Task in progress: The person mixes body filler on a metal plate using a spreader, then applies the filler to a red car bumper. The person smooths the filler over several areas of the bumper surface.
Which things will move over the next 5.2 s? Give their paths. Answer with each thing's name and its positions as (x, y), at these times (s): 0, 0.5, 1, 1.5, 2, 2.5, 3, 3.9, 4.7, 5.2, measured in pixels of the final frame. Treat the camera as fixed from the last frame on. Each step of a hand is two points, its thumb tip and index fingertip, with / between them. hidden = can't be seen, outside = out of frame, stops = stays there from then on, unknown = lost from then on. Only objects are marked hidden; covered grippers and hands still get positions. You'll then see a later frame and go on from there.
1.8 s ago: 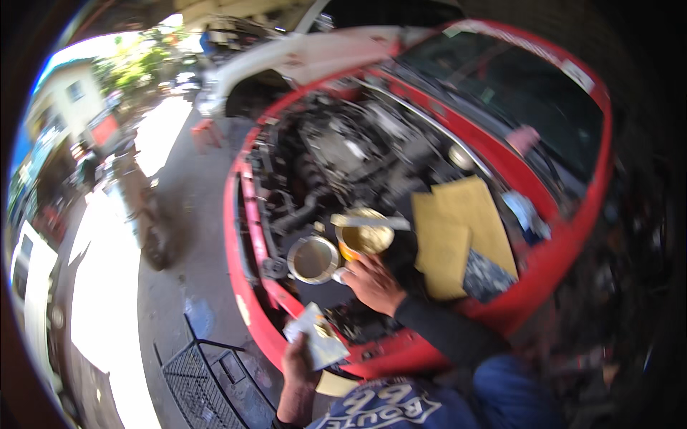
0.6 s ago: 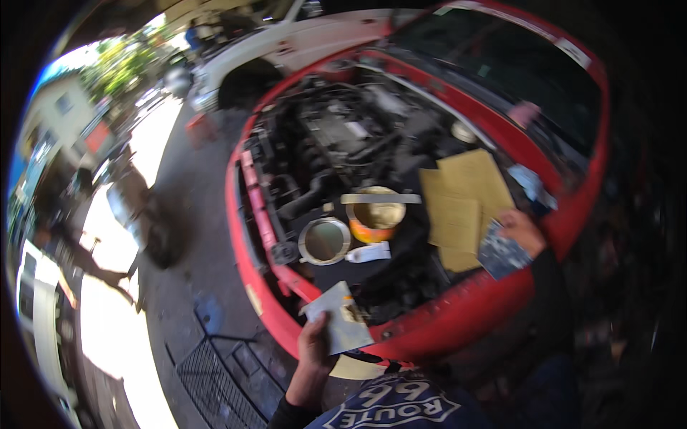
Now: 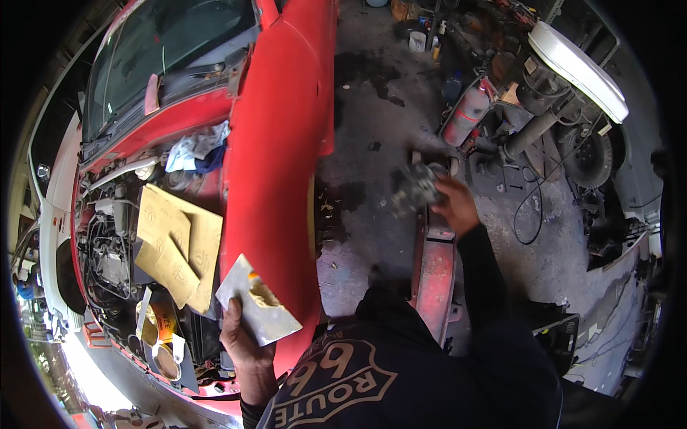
square metal mixing plate with yellow filler: (259, 301) (310, 196) (337, 119) (400, 56) (380, 16) outside outside outside outside outside
dark mottled metal spreader: (416, 190) (387, 154) (353, 95) (417, 48) (394, 9) outside outside outside outside outside
left hand: (229, 304)/(241, 284) (288, 194)/(299, 186) (320, 111)/(331, 113) (390, 44)/(399, 54) (371, 9)/(377, 16) outside outside outside outside outside
right hand: (437, 187)/(430, 175) (390, 179)/(384, 171) (356, 119)/(350, 121) (427, 45)/(422, 47) outside unknown

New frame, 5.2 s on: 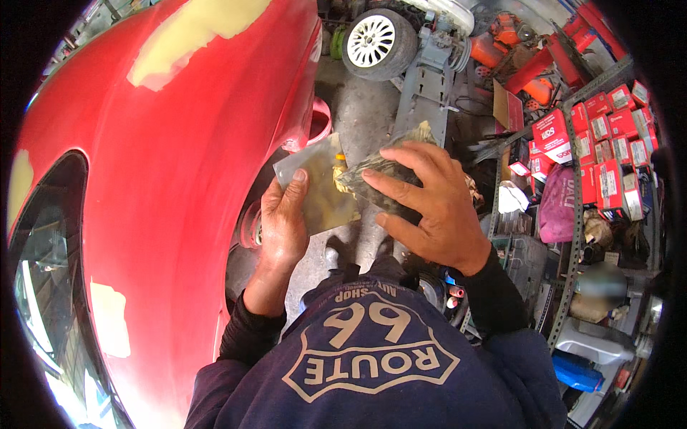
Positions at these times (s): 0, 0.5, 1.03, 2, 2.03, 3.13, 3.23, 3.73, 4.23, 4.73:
square metal mixing plate with yellow filler: (317, 187) (332, 148) (341, 150) (338, 162) (334, 164) (325, 160) (327, 164) (322, 141) (321, 145) (333, 149)
dark mottled metal spreader: (395, 172) (401, 127) (433, 108) (399, 131) (404, 127) (373, 142) (386, 121) (398, 110) (382, 144) (413, 87)
left hand: (298, 171)/(312, 163) (314, 130)/(323, 126) (320, 134)/(329, 129) (304, 148)/(322, 132) (301, 149)/(318, 135) (300, 144)/(314, 130) (296, 146)/(312, 136) (297, 129)/(299, 123) (301, 130)/(309, 121) (308, 139)/(308, 132)
right hand: (388, 216)/(375, 179) (398, 168)/(378, 134) (433, 142)/(416, 112) (415, 177)/(391, 145) (416, 170)/(393, 140) (408, 188)/(379, 165) (410, 166)/(385, 143) (408, 168)/(385, 140) (418, 196)/(391, 168) (426, 137)/(403, 105)

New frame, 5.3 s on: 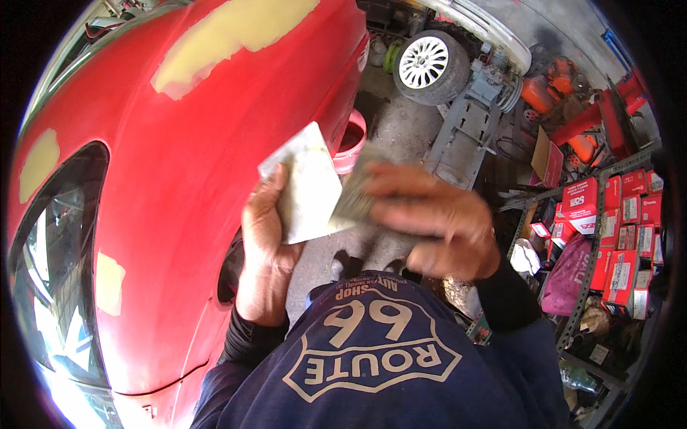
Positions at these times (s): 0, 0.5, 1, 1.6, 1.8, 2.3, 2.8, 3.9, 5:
square metal mixing plate with yellow filler: (306, 184) (305, 191) (303, 188) (313, 198) (309, 188) (312, 187) (315, 197) (322, 190) (318, 190)
dark mottled metal spreader: (378, 193) (402, 154) (379, 167) (420, 149) (386, 179) (378, 170) (418, 146) (396, 157) (363, 197)
left hand: (269, 161)/(294, 150) (271, 177)/(287, 165) (282, 175)/(288, 164) (284, 178)/(299, 166) (282, 176)/(293, 164) (286, 177)/(295, 162) (287, 182)/(301, 168) (288, 169)/(308, 159) (295, 174)/(318, 158)
right hand: (410, 266)/(376, 217) (403, 217)/(385, 182) (381, 235)/(361, 206) (417, 201)/(402, 169) (395, 232)/(376, 201) (386, 239)/(368, 211) (425, 200)/(407, 166) (407, 210)/(387, 180) (393, 253)/(366, 231)

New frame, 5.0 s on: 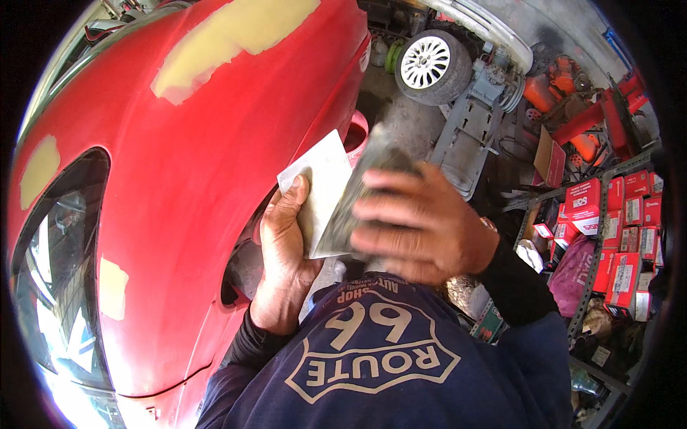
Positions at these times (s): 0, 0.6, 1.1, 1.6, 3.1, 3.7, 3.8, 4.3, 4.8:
square metal mixing plate with yellow filler: (321, 195) (313, 192) (344, 184) (416, 143) outside outside outside outside outside
dark mottled metal spreader: (366, 204) (395, 176) (399, 205) (485, 120) (426, 4) outside outside outside outside
left hand: (298, 179)/(320, 163) (287, 180)/(297, 168) (327, 170)/(346, 161) (402, 121)/(406, 121) outside outside outside outside/(324, 3) outside/(320, 2)
right hand: (396, 259)/(369, 237) (395, 249)/(373, 218) (416, 265)/(395, 244) (484, 171)/(472, 135) outside outside outside outside outside

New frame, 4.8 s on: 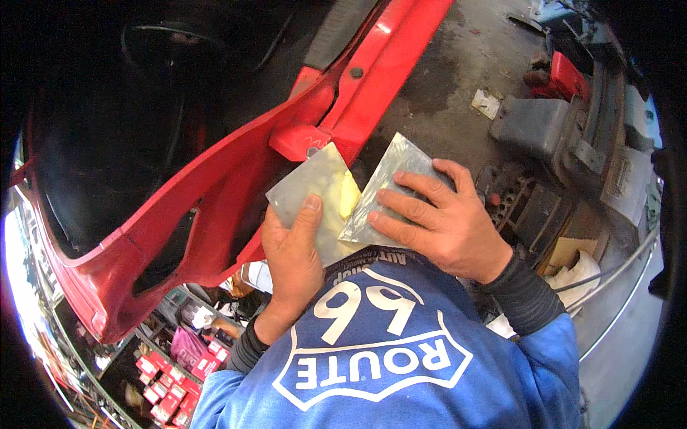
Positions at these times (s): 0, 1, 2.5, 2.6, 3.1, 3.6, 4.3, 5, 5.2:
square metal mixing plate with yellow filler: (320, 207) (273, 241) (277, 235) (291, 236) (275, 239) (274, 228) (272, 250) (273, 243) (270, 245)
dark mottled metal spreader: (392, 196) (322, 139) (338, 169) (333, 208) (344, 158) (346, 202) (322, 133) (326, 122) (320, 131)
left hand: (311, 198)/(307, 179) (249, 249)/(242, 223) (250, 236)/(251, 213) (264, 233)/(270, 209) (243, 231)/(255, 212) (251, 223)/(248, 203) (247, 250)/(246, 229) (246, 241)/(246, 221) (246, 244)/(247, 223)
right hand: (405, 235)/(382, 218) (349, 144)/(320, 132) (370, 196)/(335, 175) (380, 232)/(339, 211) (390, 183)/(347, 160) (361, 259)/(326, 237) (341, 138)/(325, 130) (348, 134)/(328, 122) (344, 139)/(328, 129)

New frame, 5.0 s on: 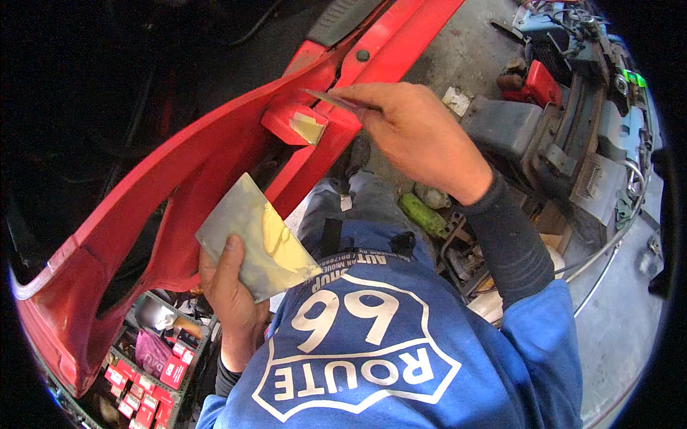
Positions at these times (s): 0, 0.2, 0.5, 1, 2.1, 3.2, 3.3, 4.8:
square metal mixing plate with yellow filler: (257, 238) (254, 240) (254, 239) (249, 241) (551, 61) hidden hidden hidden
dark mottled metal spreader: (335, 102) (321, 112) (304, 133) (317, 116) (578, 117) (563, 3) outside hidden
left hand: (227, 237)/(224, 212) (227, 240)/(225, 215) (227, 238)/(224, 214) (220, 240)/(217, 215) (547, 49)/(536, 27) unknown
right hand: (359, 118)/(335, 103) (348, 124)/(328, 111) (349, 151)/(320, 132) (347, 131)/(325, 115) (568, 165)/(564, 129) (576, 12)/(562, 0) (574, 8)/outside unknown

